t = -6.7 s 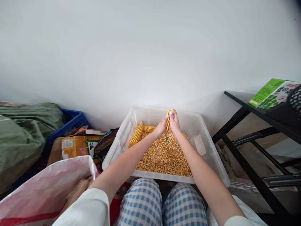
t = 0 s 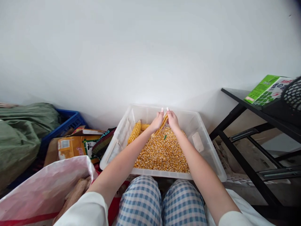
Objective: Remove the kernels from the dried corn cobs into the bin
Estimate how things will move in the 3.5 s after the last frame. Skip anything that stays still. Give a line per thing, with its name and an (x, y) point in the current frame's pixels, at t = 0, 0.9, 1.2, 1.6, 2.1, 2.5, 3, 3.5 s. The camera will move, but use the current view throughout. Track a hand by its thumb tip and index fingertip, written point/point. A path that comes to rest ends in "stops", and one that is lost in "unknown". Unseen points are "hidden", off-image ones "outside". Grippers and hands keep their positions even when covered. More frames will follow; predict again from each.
partly shelled corn cob: (163, 122) (174, 123) (175, 124) (175, 123) (170, 122) (175, 123) (170, 118) (161, 113)
left hand: (165, 112)/(166, 116) (174, 130)/(172, 128) (171, 131)/(169, 126) (175, 130)/(173, 127) (166, 127)/(165, 123) (174, 132)/(171, 126) (167, 115)/(170, 120) (157, 110)/(161, 114)
right hand: (169, 109)/(167, 115) (191, 110)/(181, 113) (190, 117)/(183, 116) (193, 112)/(186, 114) (188, 114)/(179, 114) (192, 111)/(183, 113) (179, 110)/(170, 111) (164, 112)/(162, 114)

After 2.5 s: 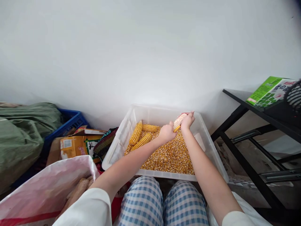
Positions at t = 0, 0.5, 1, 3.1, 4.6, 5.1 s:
partly shelled corn cob: (176, 124) (171, 119) (162, 113) (175, 126) (168, 126) (167, 122)
left hand: (175, 133)/(172, 127) (168, 115)/(171, 121) (159, 111)/(162, 115) (178, 134)/(176, 133) (174, 132)/(171, 132) (172, 127)/(169, 129)
right hand: (193, 112)/(184, 114) (180, 111)/(172, 112) (166, 113)/(163, 115) (188, 110)/(181, 114) (174, 112)/(172, 114) (176, 109)/(172, 110)

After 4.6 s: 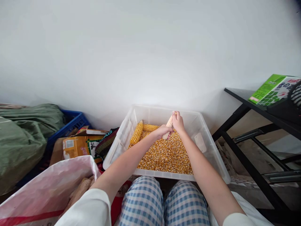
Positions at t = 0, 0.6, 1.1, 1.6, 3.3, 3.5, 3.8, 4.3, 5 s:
partly shelled corn cob: (169, 126) (168, 121) (156, 111) outside hidden hidden hidden hidden hidden
plump yellow corn cob: (137, 133) (137, 133) (137, 133) (137, 133) (151, 121) (152, 119) (154, 110) (155, 115) hidden
slender yellow corn cob: (143, 142) (143, 142) (143, 142) (138, 148) (152, 145) stops
green-handled screwdriver: (167, 139) (167, 139) (167, 139) hidden hidden (166, 141) (167, 140) (169, 126) (169, 125)
left hand: (175, 132)/(172, 131) (173, 127)/(169, 128) (161, 116)/(160, 110) (68, 182)/(73, 171) (151, 111)/(153, 112) (153, 111)/(156, 112) (148, 101)/(153, 103) (150, 107)/(155, 108) unknown
right hand: (174, 112)/(173, 113) (177, 108)/(172, 110) (164, 122)/(164, 125) (148, 142)/(143, 137) unknown

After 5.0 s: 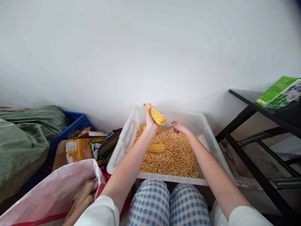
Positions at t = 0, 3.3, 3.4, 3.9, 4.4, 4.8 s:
green-handled screwdriver: (173, 127) (179, 120) stops
right hand: (171, 125)/(171, 127) (180, 115)/(177, 119) (179, 115)/(176, 119) (178, 117)/(176, 120) (176, 119)/(175, 122) (178, 116)/(176, 121)

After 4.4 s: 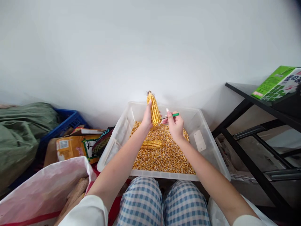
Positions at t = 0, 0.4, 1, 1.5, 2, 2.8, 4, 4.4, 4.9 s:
plump yellow corn cob: (155, 108) (157, 108) (158, 107) (153, 106) (151, 106) (163, 108) (157, 106) (153, 107) (153, 108)

